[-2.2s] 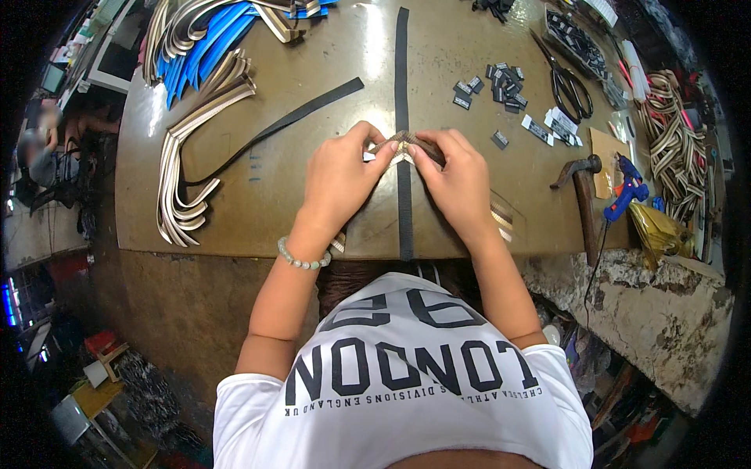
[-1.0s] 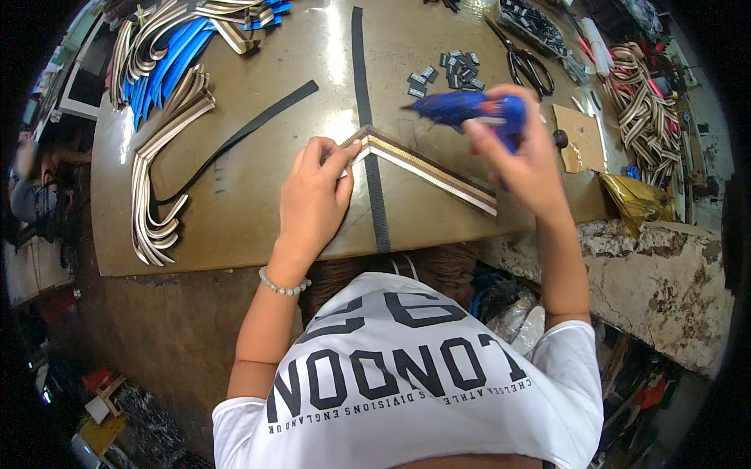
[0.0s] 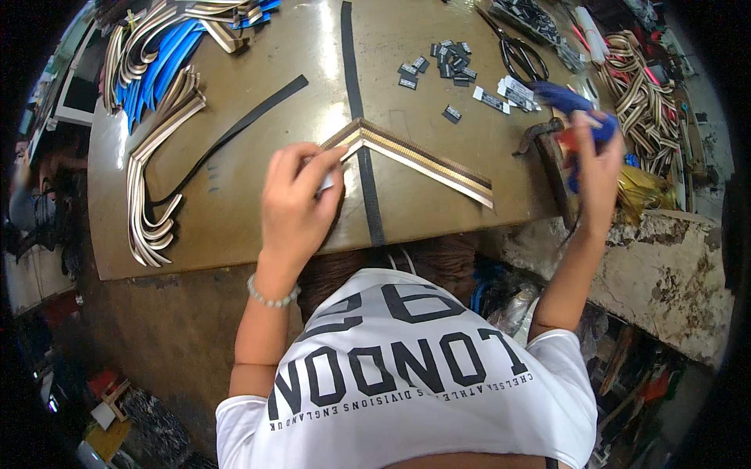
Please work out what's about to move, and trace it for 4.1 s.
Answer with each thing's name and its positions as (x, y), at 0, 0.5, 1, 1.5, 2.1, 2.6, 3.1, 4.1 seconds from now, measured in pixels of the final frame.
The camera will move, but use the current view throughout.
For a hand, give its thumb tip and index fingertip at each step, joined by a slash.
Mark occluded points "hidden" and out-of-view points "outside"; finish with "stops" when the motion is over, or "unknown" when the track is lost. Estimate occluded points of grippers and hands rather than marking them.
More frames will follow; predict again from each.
brown and cream striped V-shaped strap: (361, 131) (369, 148) (372, 147) (369, 155) stops
black webbing strip: (358, 116) (358, 116) (358, 116) (358, 116) (368, 135) (366, 129) (365, 102) (368, 108)
blue hot glue gun: (583, 117) (603, 161) stops
small black label: (452, 114) (452, 114) (379, 209) (355, 161) (365, 160) stops
white printed label: (327, 182) (267, 211) hidden hidden hidden hidden hidden hidden
left hand: (332, 173)/(336, 149) (278, 222)/(292, 195) (362, 224)/(355, 201) (349, 162)/(339, 165) (356, 164)/(351, 156) (359, 163)/(354, 157) (371, 166)/(368, 140) (339, 172)/(339, 163)
right hand: (573, 127)/(577, 121) (496, 126)/(502, 117) (406, 197)/(393, 185) (407, 167)/(410, 159) (392, 242)/(371, 224) (371, 143)/(371, 139) (399, 136)/(399, 122) (529, 159)/(529, 159)

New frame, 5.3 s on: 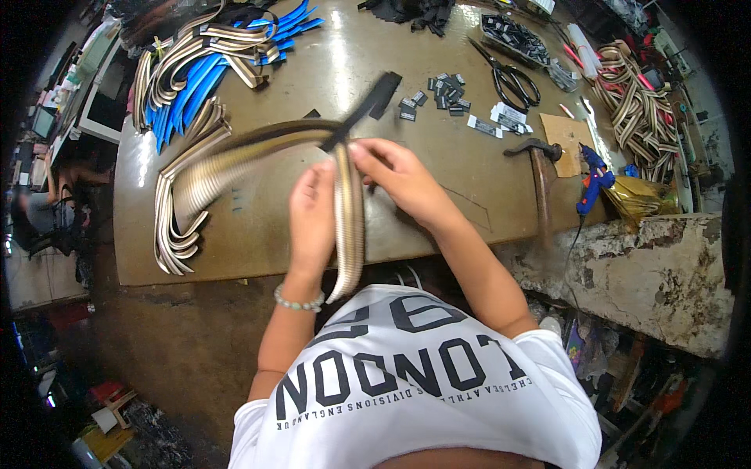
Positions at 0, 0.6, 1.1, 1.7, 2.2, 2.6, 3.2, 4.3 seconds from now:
brown and cream striped V-shaped strap: (337, 138) (373, 178) (369, 169) (372, 171) (376, 168) stops
black webbing strip: (361, 111) (377, 136) (370, 207) (382, 214) stops
blue hot glue gun: (597, 175) (597, 175) (597, 175) (597, 175) (492, 129) (427, 138) (584, 142) (596, 173)
white printed label: hidden (348, 181) (350, 175) (354, 176) (352, 184) (352, 185) (339, 183) (401, 198)
left hand: (331, 166)/(344, 167) (360, 177)/(350, 179) (359, 175)/(358, 159) (364, 169)/(366, 157) (361, 183)/(360, 175) (363, 181)/(360, 176) (354, 172)/(347, 155) (387, 196)/(389, 181)
right hand: (366, 154)/(356, 154) (368, 147)/(360, 114) (378, 182)/(372, 168) (529, 211)/(535, 221) (496, 149)/(507, 136) (418, 153)/(435, 133) (571, 154)/(573, 153) (406, 188)/(392, 176)

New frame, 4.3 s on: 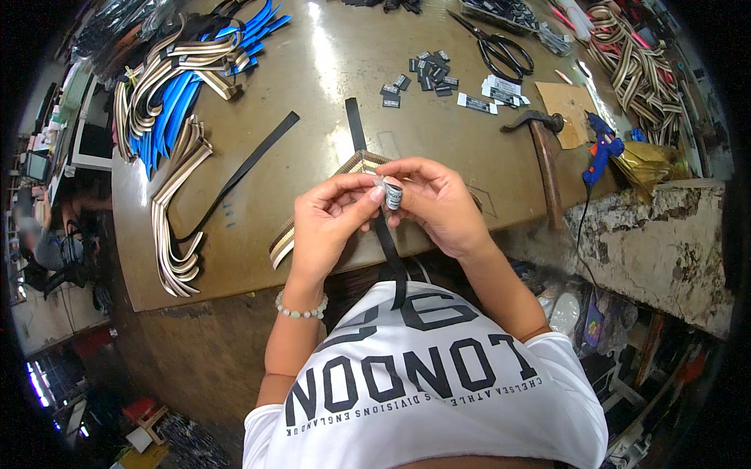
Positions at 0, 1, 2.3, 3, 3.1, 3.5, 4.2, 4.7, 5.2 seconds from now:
brown and cream striped V-shaped strap: (363, 161) (363, 161) (356, 160) (356, 160) (355, 164) (361, 162) (356, 190) (355, 194) (351, 199)
black webbing strip: (383, 225) (383, 225) (383, 225) (369, 203) (359, 204) (357, 138) (355, 129) stops
claw hammer with wooden handle: (544, 162) (544, 162) (544, 162) (544, 162) (544, 162) (544, 162) (390, 188) (435, 156) (540, 152)
white printed label: (392, 195) (390, 190) (362, 162) (370, 165) (369, 164) (369, 175) (369, 196) (368, 195) (364, 203)
left hand: (376, 194)/(378, 177) (379, 199)/(376, 196) (348, 181)/(333, 172) (355, 171)/(341, 166) (356, 172)/(341, 167) (362, 174)/(355, 155) (311, 186)/(312, 158) (360, 194)/(337, 180) (333, 217)/(323, 202)
right hand: (395, 184)/(379, 172) (397, 193)/(390, 185) (365, 164)/(381, 170) (368, 167)/(377, 162) (360, 160)/(362, 151) (357, 115)/(345, 111) (401, 198)/(420, 191) (444, 168)/(457, 167) (540, 153)/(554, 154)

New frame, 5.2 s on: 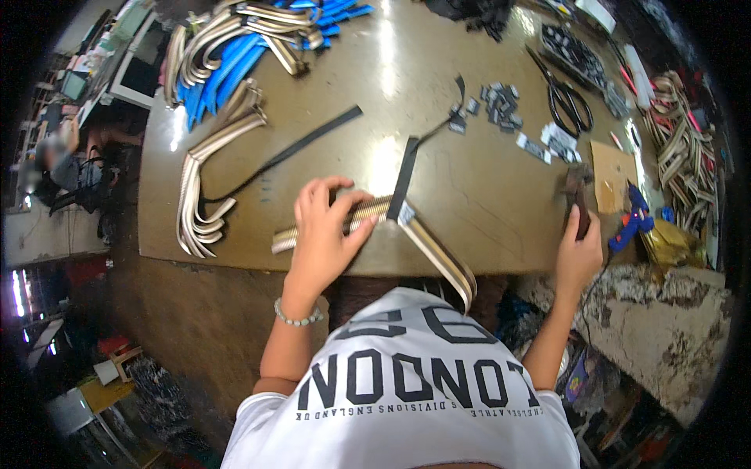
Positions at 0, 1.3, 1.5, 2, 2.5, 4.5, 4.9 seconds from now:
blue hot glue gun: (636, 219) (636, 219) (636, 219) (636, 219) (636, 219) (639, 164) (634, 209)
claw hammer with wooden handle: (577, 209) (562, 200) (564, 196) (569, 203) stops
black webbing strip: hidden hidden (402, 11) (412, 158) (400, 151) (399, 157) (399, 157)
left hand: (371, 220)/(365, 202) outside/(406, 1) (392, 26)/(389, 37) (383, 239)/(377, 243) (389, 260)/(377, 252) (371, 239)/(371, 212) (191, 160)/(180, 163)
right hand: (576, 210)/(588, 213) (565, 210)/(579, 212) (564, 205)/(581, 203) (420, 109)/(411, 111) (413, 40)/(424, 28) (619, 161)/(635, 167) (631, 226)/(629, 246)

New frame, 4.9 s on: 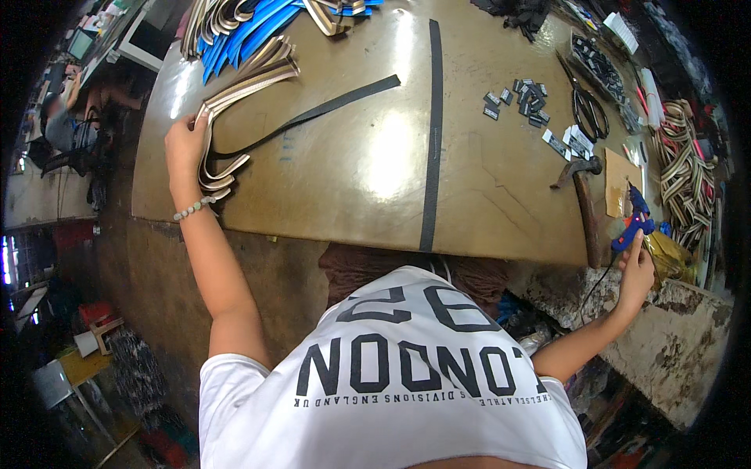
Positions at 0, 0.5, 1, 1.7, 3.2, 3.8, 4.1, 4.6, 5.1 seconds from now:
blue hot glue gun: (637, 218) (639, 218) (639, 218) (639, 218) (494, 164) (644, 231) stops
brown and cream striped V-shaped strap: (207, 111) (385, 75) (435, 140) (434, 146) (437, 146) (437, 145) (440, 148) (441, 157) (440, 160)
small black label: (490, 113) (490, 113) (490, 113) (490, 113) (490, 113) (490, 113) (489, 111) (476, 173) (447, 162)
left hand: (201, 115)/(187, 118) (347, 86)/(338, 56) (423, 138)/(403, 137) (421, 154)/(427, 141) (416, 159)/(418, 151) (345, 206)/(359, 172) (338, 214)/(361, 187) (418, 181)/(426, 164) (407, 226)/(421, 195)
right hand: (633, 232)/(629, 253) (552, 143)/(564, 97) (449, 146)/(455, 136) (456, 161)/(462, 140) (488, 184)/(507, 150) (630, 225)/(634, 242) (501, 122)/(498, 108) (487, 174)/(481, 165) (453, 166)/(453, 155)

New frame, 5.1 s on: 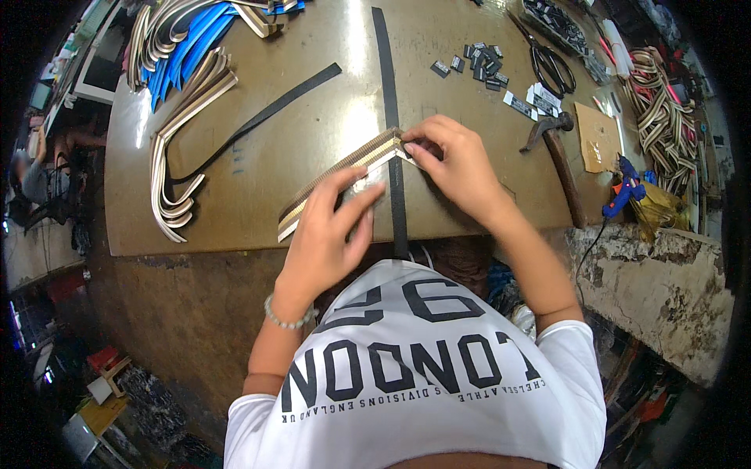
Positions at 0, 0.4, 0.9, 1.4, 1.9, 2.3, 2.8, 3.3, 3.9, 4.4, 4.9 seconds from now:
claw hammer with wooden handle: (562, 162) (562, 162) (562, 162) (562, 162) (562, 162) (562, 162) (562, 162) (466, 166) (512, 133) (520, 155) (520, 155)
black webbing strip: (392, 122) (392, 122) (393, 122) (390, 112) (389, 104) (387, 92) (388, 89) (381, 84) stops
brown and cream striped V-shaped strap: (395, 142) (395, 141) (395, 141) (393, 139) (393, 145) (395, 146) (395, 145) (394, 148) (389, 143) (386, 147) (382, 162)
left hand: (372, 217)/(380, 183) (400, 231)/(399, 164) (382, 168)/(379, 154) (390, 155)/(376, 135) (393, 156)/(380, 134) (394, 155)/(392, 126) (393, 154)/(395, 123) (352, 168)/(357, 141) (369, 172)/(360, 144) (367, 174)/(360, 145) (363, 184)/(358, 156)
right hand: (411, 146)/(408, 135) (402, 143)/(405, 130) (404, 146)/(407, 135) (398, 135)/(394, 117) (394, 109)/(393, 101) (427, 170)/(412, 148) (454, 170)/(446, 137) (467, 167)/(474, 173) (511, 157)/(519, 154) (603, 95)/(604, 98) (617, 70)/(624, 79)

